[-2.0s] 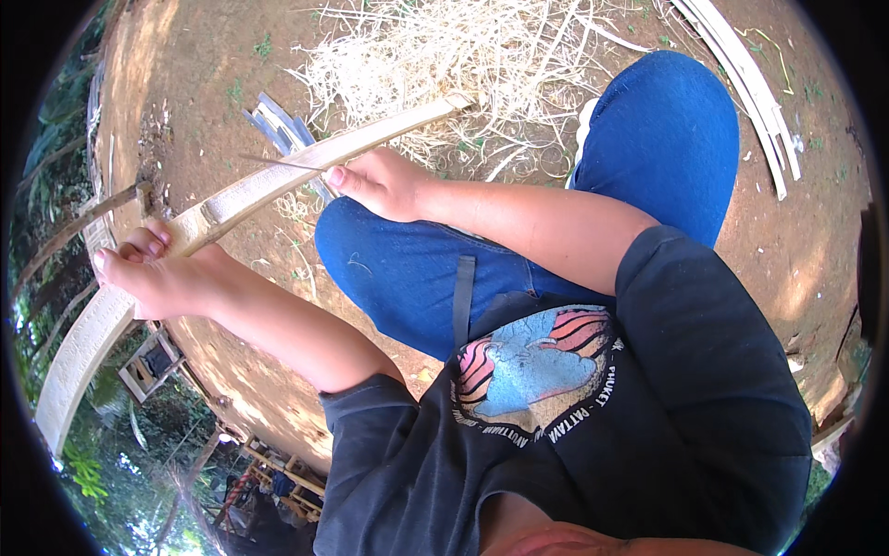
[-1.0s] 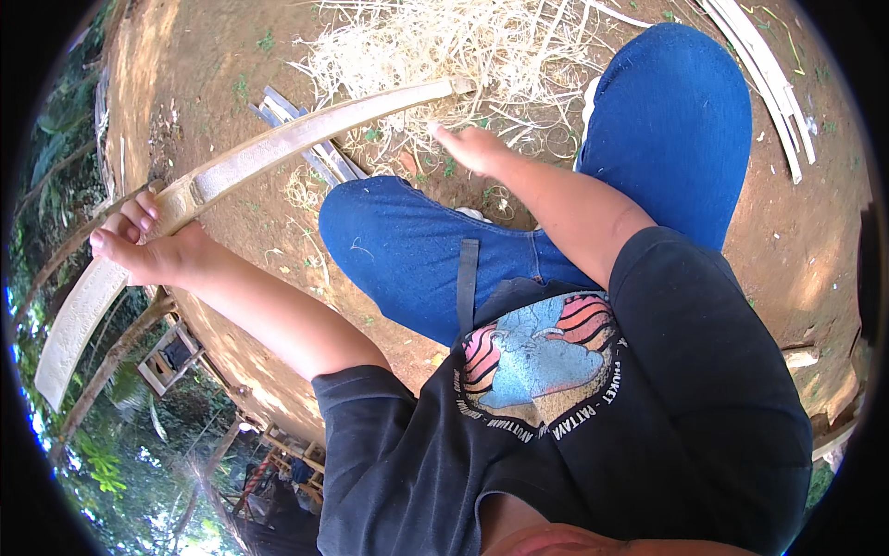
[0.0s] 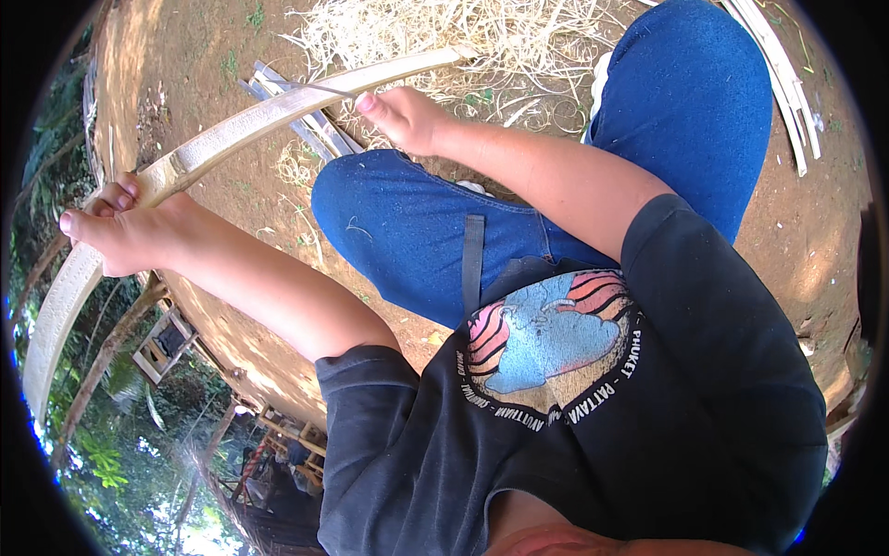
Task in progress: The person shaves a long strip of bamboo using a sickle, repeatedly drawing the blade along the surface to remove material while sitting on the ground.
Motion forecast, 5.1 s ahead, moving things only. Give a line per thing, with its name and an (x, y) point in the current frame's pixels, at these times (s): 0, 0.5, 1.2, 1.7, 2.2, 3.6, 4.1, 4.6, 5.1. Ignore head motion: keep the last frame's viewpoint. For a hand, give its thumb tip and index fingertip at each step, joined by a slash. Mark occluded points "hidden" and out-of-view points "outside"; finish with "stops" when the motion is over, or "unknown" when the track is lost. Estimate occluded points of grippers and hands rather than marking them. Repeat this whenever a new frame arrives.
long bamboo strip: (195, 156) (185, 152) (188, 149) (190, 150) (187, 151) (167, 176) (139, 400) (100, 401) (111, 387)
sickle with wooden handle: (349, 95) (454, 70) (447, 74) (348, 105) (328, 110) (434, 39) (339, 64) (361, 37) (364, 49)
left hand: (70, 226)/(93, 219) (71, 204)/(90, 199) (68, 206)/(88, 207) (76, 206)/(93, 210) (75, 205)/(94, 202) (248, 93)/(265, 94) (139, 383)/(141, 333) (119, 392)/(107, 301) (135, 345)/(132, 294)
right hand: (355, 105)/(388, 140) (450, 78)/(473, 114) (444, 80)/(476, 114) (364, 102)/(395, 137) (349, 112)/(383, 144) (433, 42)/(443, 87) (343, 56)/(420, 72) (370, 24)/(440, 68) (367, 40)/(444, 84)

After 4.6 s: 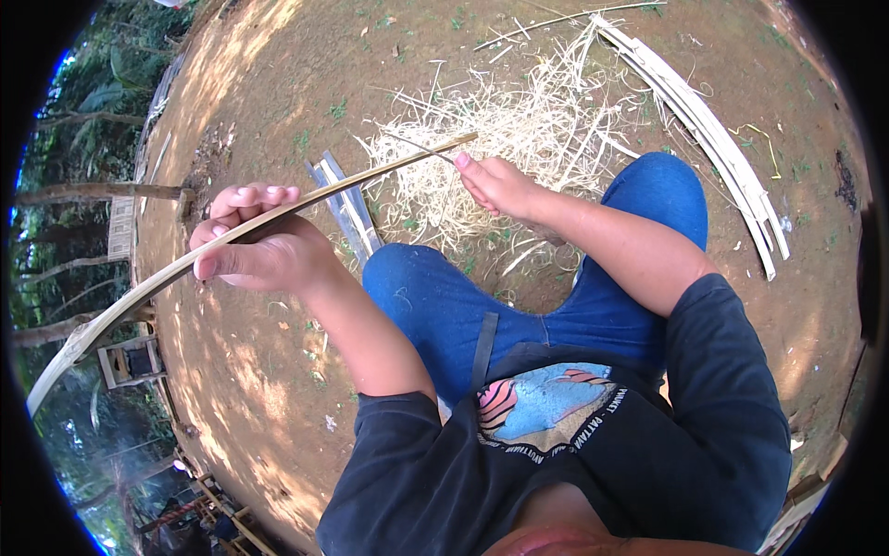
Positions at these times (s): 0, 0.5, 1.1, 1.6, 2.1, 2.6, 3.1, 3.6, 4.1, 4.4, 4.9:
long bamboo strip: (164, 277) (194, 271) (217, 280) (194, 303) (180, 316) (224, 285) (227, 281) (226, 272) (229, 341) (232, 301) (225, 298)
sickle with wooden handle: (450, 160) (448, 169) (437, 185) (426, 189) (398, 219) (424, 180) (442, 160) (444, 168) (437, 147) (401, 239) (433, 155)
left hand: (197, 280)/(228, 221) (243, 259)/(267, 225) (230, 268)/(254, 243) (196, 299)/(225, 271) (184, 301)/(211, 273) (144, 324)/(189, 317) (144, 318)/(189, 325) (146, 297)/(179, 311) (143, 438)/(182, 427) (138, 363)/(186, 365) (136, 346)/(181, 357)
right hand: (460, 153)/(491, 196) (455, 163)/(489, 208) (443, 183)/(477, 219) (438, 185)/(467, 226) (412, 215)/(453, 251) (429, 183)/(467, 222) (441, 169)/(477, 206) (446, 170)/(485, 203) (442, 142)/(467, 199) (422, 214)/(449, 236) (437, 154)/(467, 200)

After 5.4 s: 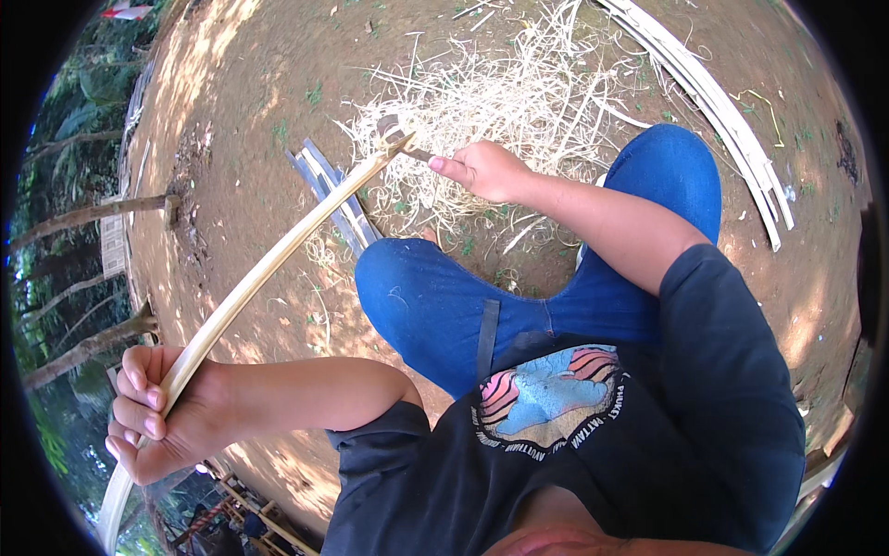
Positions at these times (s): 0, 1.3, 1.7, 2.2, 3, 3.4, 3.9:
long bamboo strip: (187, 361) (188, 343) (219, 372) (237, 403) (225, 352) (220, 341) (215, 318)
sickle with wooden handle: (425, 157) (479, 87) (417, 173) (384, 272) (423, 167) (437, 169) (447, 159)
left hand: (114, 440)/(155, 441) (133, 399)/(159, 405) (180, 420)/(187, 393) (209, 422)/(223, 401) (157, 431)/(179, 416) (141, 420)/(167, 410) (128, 390)/(154, 386)
right hand: (434, 156)/(475, 181) (479, 87)/(501, 133) (423, 169)/(468, 198) (410, 258)/(454, 262) (425, 171)/(473, 201) (425, 173)/(470, 207) (430, 183)/(471, 208)

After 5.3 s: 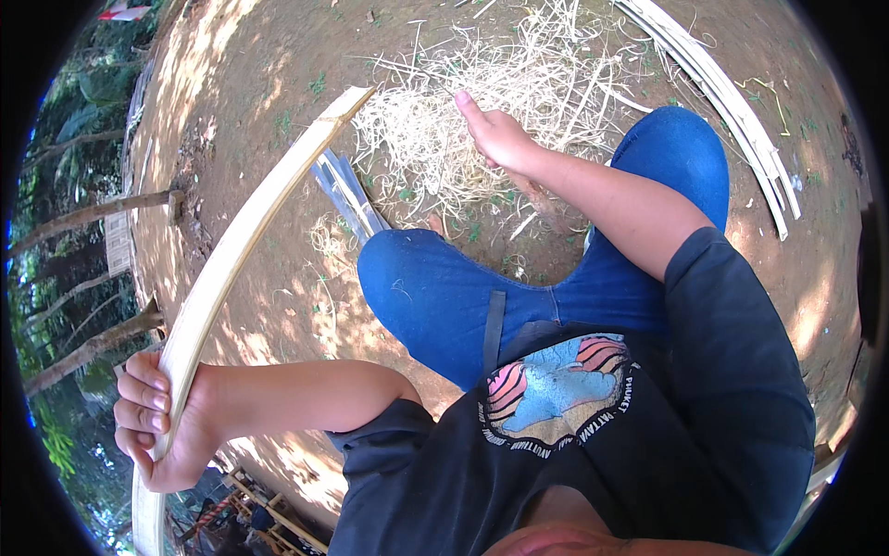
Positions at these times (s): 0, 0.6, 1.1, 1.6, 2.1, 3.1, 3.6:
long bamboo strip: (190, 331) (251, 215) (275, 186) (274, 176) (283, 146) (254, 201) (251, 199)
sickle with wooden handle: (461, 95) (510, 121) (476, 130) (488, 129) (493, 135) (449, 169) (349, 208)
left hand: (132, 449)/(151, 441) (347, 174)/(346, 176) (337, 167)/(346, 165) (328, 163)/(326, 145) (365, 156)/(325, 147) (69, 253)/(86, 259) (42, 257)/(64, 248)
right hand: (460, 95)/(488, 142) (489, 113)/(500, 141) (461, 128)/(472, 149) (468, 131)/(481, 144) (485, 130)/(494, 161) (452, 163)/(476, 204) (362, 212)/(405, 243)

